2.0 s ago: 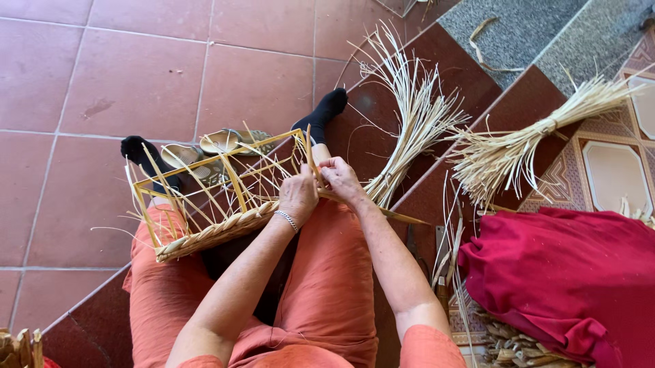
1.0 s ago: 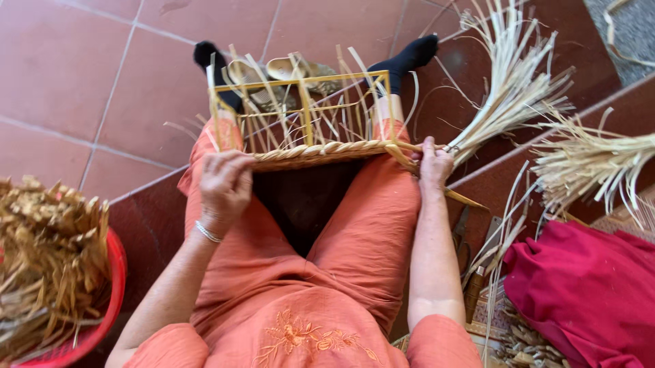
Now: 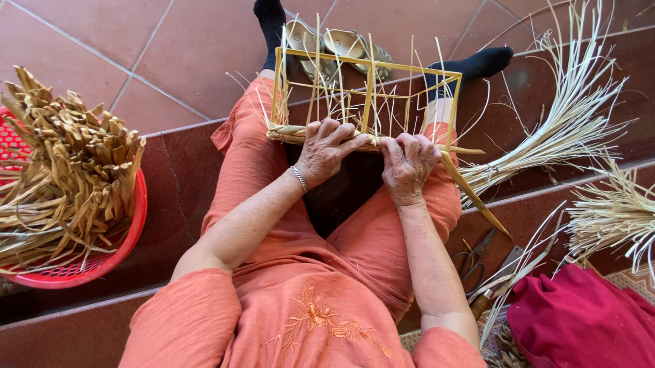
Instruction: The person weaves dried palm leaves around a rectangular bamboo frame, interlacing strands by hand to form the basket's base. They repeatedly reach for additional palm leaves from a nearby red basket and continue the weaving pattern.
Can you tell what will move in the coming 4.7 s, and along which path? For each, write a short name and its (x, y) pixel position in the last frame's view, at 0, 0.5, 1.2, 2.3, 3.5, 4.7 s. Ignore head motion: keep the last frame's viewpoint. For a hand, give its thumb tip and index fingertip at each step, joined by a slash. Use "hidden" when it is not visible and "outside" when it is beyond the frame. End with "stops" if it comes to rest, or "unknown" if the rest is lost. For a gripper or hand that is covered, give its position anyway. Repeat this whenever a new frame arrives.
rectangular bamboo basket frame with woven base: (363, 105) (359, 92) (372, 93) (365, 92) (344, 106) (396, 99)
left hand: (345, 148)/(367, 137) (306, 132)/(309, 116) (311, 130)/(323, 119) (324, 135)/(335, 105) (424, 147)/(420, 142) (328, 103)/(329, 109)
right hand: (382, 146)/(384, 141) (361, 141)/(363, 124) (341, 126)/(337, 116) (392, 127)/(401, 106) (440, 147)/(448, 152) (451, 141)/(461, 126)

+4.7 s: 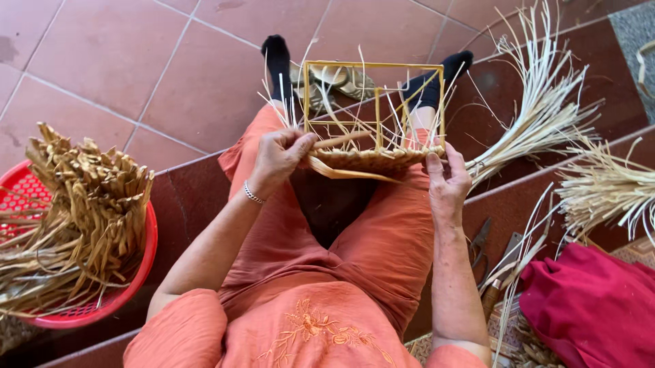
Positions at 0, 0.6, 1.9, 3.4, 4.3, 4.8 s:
rectangular bamboo basket frame with woven base: (375, 125) (371, 118) (361, 98) stops
long dried palm leaf strand: hidden hidden hidden (123, 211) (598, 190) (396, 138)
left hand: (314, 135)/(316, 140) (312, 150)/(327, 135) (307, 151)/(304, 124) (179, 173)/(168, 170) (310, 164)/(314, 129) (324, 151)/(320, 128)
right hand: (430, 156)/(438, 141) (372, 171)/(376, 162) (382, 98)/(386, 98) (374, 121)/(380, 119) outside (323, 139)/(330, 135)

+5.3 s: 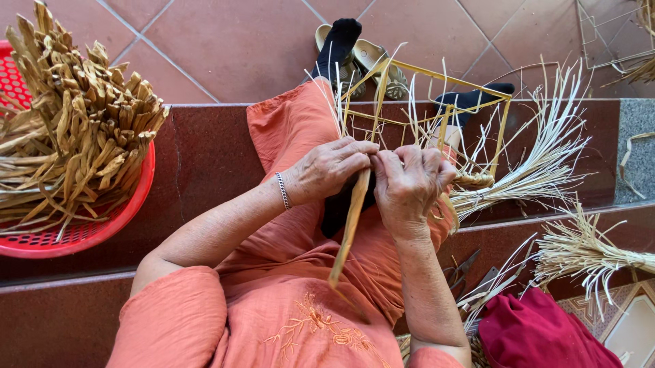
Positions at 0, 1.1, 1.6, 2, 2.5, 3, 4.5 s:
long dried palm leaf strand: (442, 196) (461, 198) (481, 118) (473, 220) (440, 185) (446, 197) (392, 180)
left hand: (362, 171)/(366, 162) (383, 150)/(383, 142) (385, 164)/(387, 150) (390, 146)/(382, 142) (387, 145)/(379, 138) (389, 158)/(395, 144) (401, 155)/(397, 142)
right hand: (376, 156)/(381, 155) (383, 178)/(382, 164) (408, 161)/(429, 160) (402, 174)/(406, 179) (400, 176)/(383, 166) (384, 209)/(405, 184) (395, 185)/(399, 171)

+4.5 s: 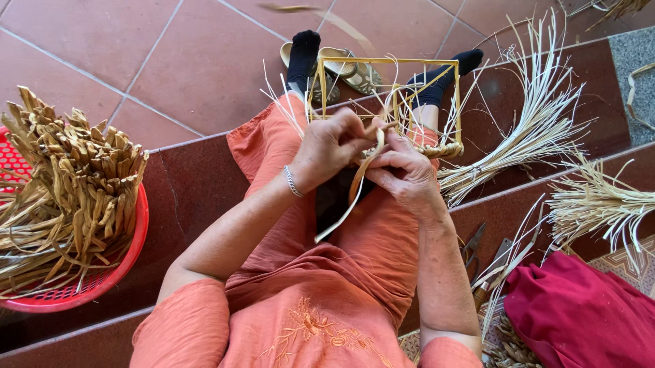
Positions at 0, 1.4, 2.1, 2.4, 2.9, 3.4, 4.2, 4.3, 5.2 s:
long dried palm leaf strand: (363, 169) (482, 146) (400, 183) (410, 188) (391, 170) (405, 182) (404, 181) (401, 179) (398, 180)
left hand: (367, 142)/(359, 131) (364, 142)/(360, 138) (361, 143)/(365, 137) (363, 145)/(365, 140) (366, 145)/(365, 135) (380, 146)/(373, 143) (382, 150)/(374, 141) (381, 148)/(372, 139) (382, 181)/(376, 165)
right hand: (368, 173)/(366, 159) (388, 165)/(393, 163) (413, 188)/(417, 187) (446, 184)/(461, 175) (387, 158)/(400, 120) (403, 140)/(399, 128) (435, 108)/(443, 99) (439, 130)/(442, 136) (403, 170)/(412, 166)

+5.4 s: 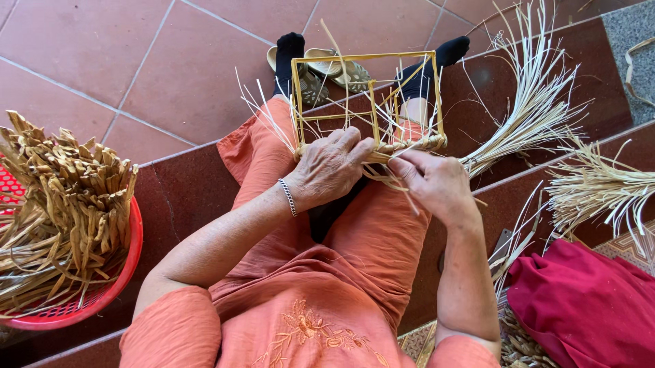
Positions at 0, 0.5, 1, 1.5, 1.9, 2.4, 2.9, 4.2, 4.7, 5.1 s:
left hand: (363, 167)/(367, 151) (358, 160)/(355, 148) (360, 134)/(356, 98) (369, 143)/(370, 136) (371, 132)/(370, 124) (366, 136)/(365, 128) (369, 146)/(368, 137) (364, 139)/(364, 122) (365, 136)/(363, 136) (370, 143)/(361, 146)
right hand: (393, 165)/(399, 163) (381, 145)/(396, 141) (393, 150)/(401, 151) (386, 157)/(396, 151) (398, 144)/(406, 136) (407, 116)/(408, 108) (392, 122)/(400, 112) (387, 140)/(389, 135) (378, 122)/(368, 114) (376, 122)/(365, 94)

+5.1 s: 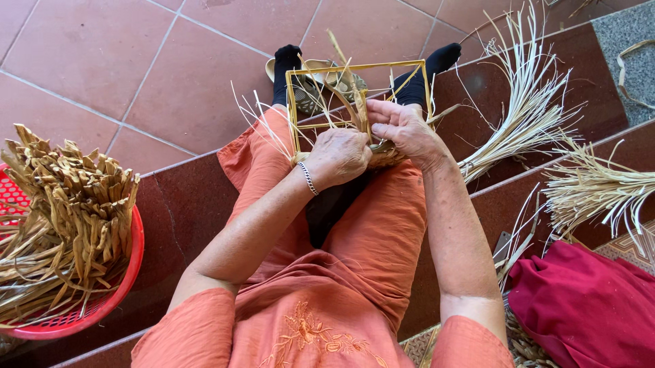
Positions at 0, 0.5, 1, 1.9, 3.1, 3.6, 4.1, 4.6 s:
rectangular bamboo basket frame with woven base: (360, 119) (359, 118) (358, 118) (360, 118) (362, 122) (362, 128) (359, 139) (369, 125)
left hand: (367, 148)/(358, 151) (368, 153)/(362, 151) (369, 153)/(359, 149) (372, 158)/(366, 145) (298, 159)/(282, 142) (290, 149)/(290, 140) (303, 162)/(303, 136) (305, 151)/(313, 132)
right hand: (372, 128)/(362, 101) (368, 132)/(357, 104) (379, 124)/(372, 100) (373, 131)/(364, 116) (429, 153)/(432, 150) (417, 183)/(415, 185) (398, 197)/(401, 194) (418, 177)/(424, 164)

